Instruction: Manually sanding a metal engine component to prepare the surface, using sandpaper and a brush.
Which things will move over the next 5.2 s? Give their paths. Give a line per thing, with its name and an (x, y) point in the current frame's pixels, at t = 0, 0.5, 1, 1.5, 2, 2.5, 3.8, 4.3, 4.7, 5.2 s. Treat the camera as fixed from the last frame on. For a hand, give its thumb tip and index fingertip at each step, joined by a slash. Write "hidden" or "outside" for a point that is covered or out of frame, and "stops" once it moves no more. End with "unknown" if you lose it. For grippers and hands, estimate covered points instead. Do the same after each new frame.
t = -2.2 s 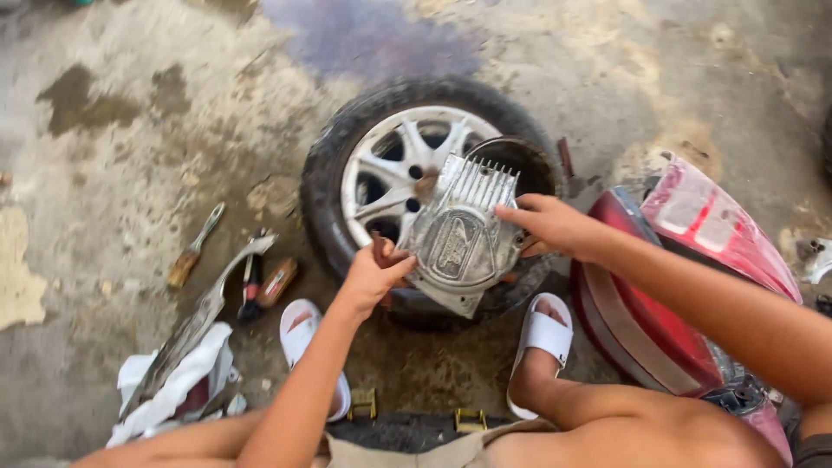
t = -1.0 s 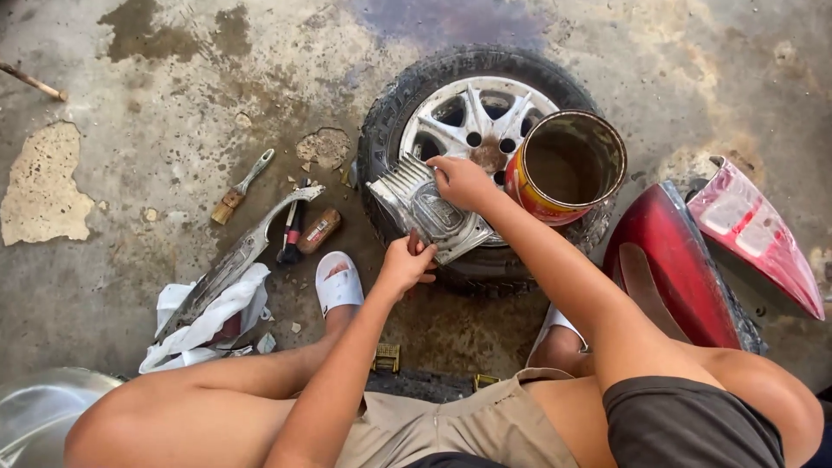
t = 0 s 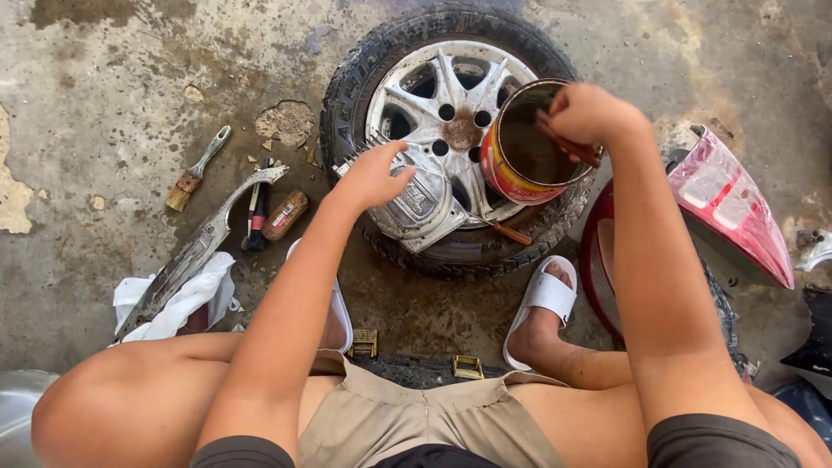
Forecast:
finned silver metal engine cover: (406, 198) (407, 190) (416, 203) (408, 220) stops
folded reddish-brown sandpaper: (567, 140) (543, 171) (517, 203) (471, 247) (461, 246) (466, 233) (469, 233) (467, 224) (467, 220) (472, 217)
left hand: (411, 171)/(406, 148) (430, 244)/(440, 169) (441, 247)/(452, 177) (446, 260)/(423, 180) (440, 267)/(422, 183) (440, 264)/(421, 182) (444, 258)/(431, 179) (444, 257)/(432, 179) (455, 249)/(435, 180) (457, 211)/(442, 180)
right hand: (551, 128)/(552, 128) (540, 154)/(550, 156) (535, 200)/(528, 198) (474, 230)/(479, 228) (466, 236)/(467, 235) (464, 227)/(474, 213) (462, 234)/(465, 216) (450, 249)/(468, 208) (438, 275)/(474, 202) (439, 273)/(481, 199)

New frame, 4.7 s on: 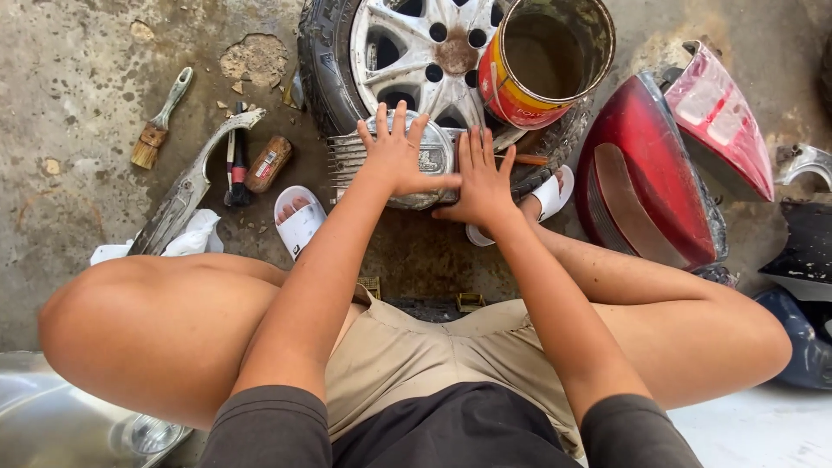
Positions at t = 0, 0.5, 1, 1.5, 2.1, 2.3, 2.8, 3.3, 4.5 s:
folded reddish-brown sandpaper: (460, 159) (465, 154) (467, 161) (468, 162) (468, 164) (459, 203) (459, 195) (463, 170) (465, 182)
left hand: (454, 187)/(423, 118) (453, 145)/(430, 117) stops
right hand: (436, 220)/(465, 138) (436, 218)/(473, 134) (426, 223)/(471, 141) (434, 229)/(470, 141) (445, 223)/(474, 137) (435, 258)/(469, 171) (434, 249)/(470, 161) (440, 234)/(472, 143) (443, 246)/(467, 152)

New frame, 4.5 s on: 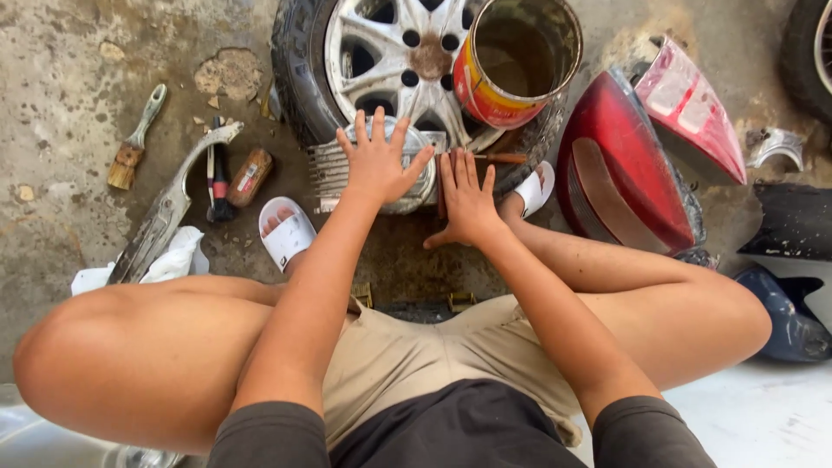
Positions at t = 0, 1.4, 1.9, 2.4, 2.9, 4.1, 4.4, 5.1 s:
folded reddish-brown sandpaper: (443, 186) (443, 170) (438, 150) (445, 157) (447, 173) (446, 165) (445, 173) (441, 155)
right hand: (426, 250)/(444, 156) (450, 222)/(445, 136) (453, 167)/(443, 124) (455, 182)/(447, 133) (460, 200)/(449, 141) (456, 190)/(448, 136) (456, 199)/(446, 145) (449, 186)/(444, 132)

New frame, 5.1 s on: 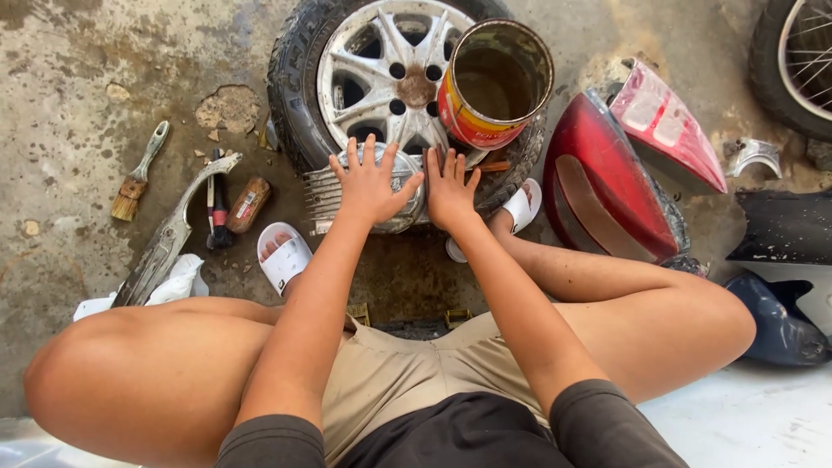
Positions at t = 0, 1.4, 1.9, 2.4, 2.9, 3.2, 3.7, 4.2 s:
folded reddish-brown sandpaper: (432, 173) (427, 159) (421, 160) (424, 186) (430, 203) (441, 201) (450, 205) (447, 197)
left hand: (419, 177)/(393, 149) (406, 158)/(394, 153) (397, 152)/(387, 147) (401, 156)/(389, 151) (398, 159)/(387, 153) (416, 202)/(394, 163) (379, 233)/(415, 169) (427, 207)/(429, 169)
right hand: (441, 202)/(433, 152) (441, 183)/(415, 152) (439, 188)/(412, 155) (418, 224)/(424, 175) (420, 208)/(424, 195) (441, 191)/(438, 183) (443, 193)/(448, 181) (444, 186)/(444, 176)

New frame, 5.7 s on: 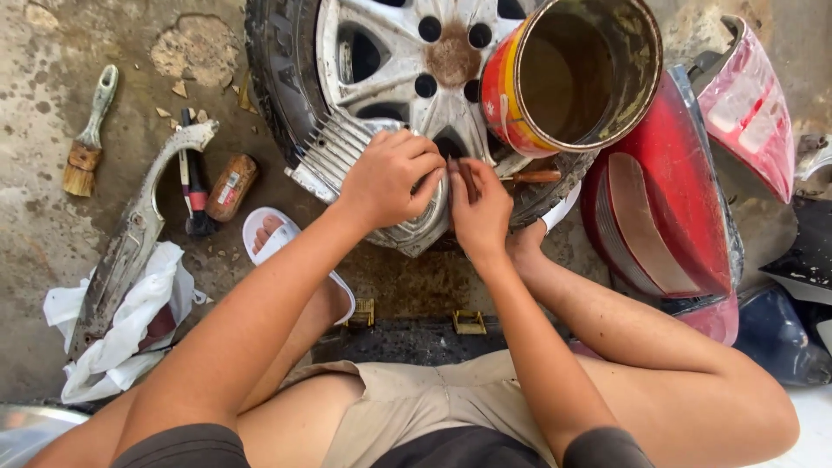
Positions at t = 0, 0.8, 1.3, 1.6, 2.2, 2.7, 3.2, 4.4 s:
folded reddish-brown sandpaper: (467, 183) (459, 165) (468, 190) (466, 192) (469, 191) (462, 180) (489, 208) (460, 188)
right hand: (452, 175)/(456, 162) (447, 169)/(450, 159) (455, 181)/(453, 172) (457, 184)/(456, 174) (456, 190)/(459, 177) (454, 173)/(455, 163) (483, 206)/(475, 193) (468, 219)/(450, 188)

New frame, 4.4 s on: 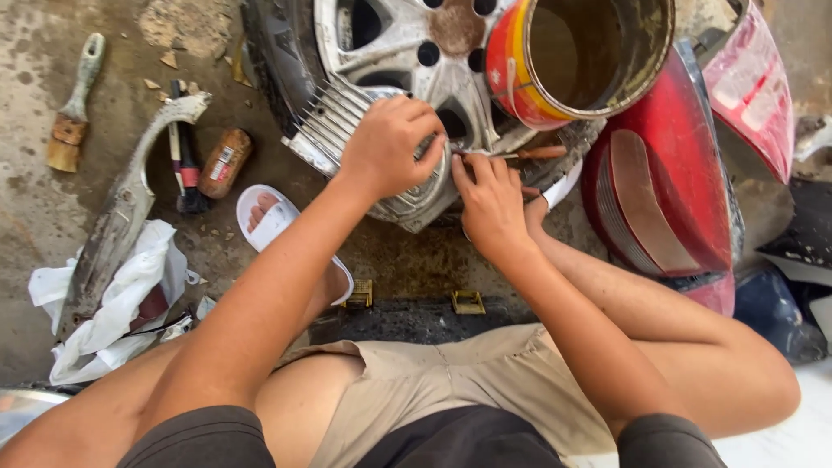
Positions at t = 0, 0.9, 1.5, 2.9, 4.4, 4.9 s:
finned silver metal engine cover: (376, 156) (377, 152) (379, 151) (380, 156) (389, 148) (410, 162)
folded reddish-brown sandpaper: (468, 161) (467, 155) (486, 135) (496, 171) (509, 196) (511, 200)
left hand: (444, 136)/(438, 133) (442, 130)/(436, 128) (442, 132)/(436, 130) (445, 133)/(436, 133) (399, 221)/(453, 156) (411, 207)/(449, 132)
right hand: (475, 194)/(457, 161) (471, 186)/(454, 154) (493, 164)/(473, 135) (472, 211)/(454, 158) (505, 196)/(514, 170) (510, 201)/(516, 167)

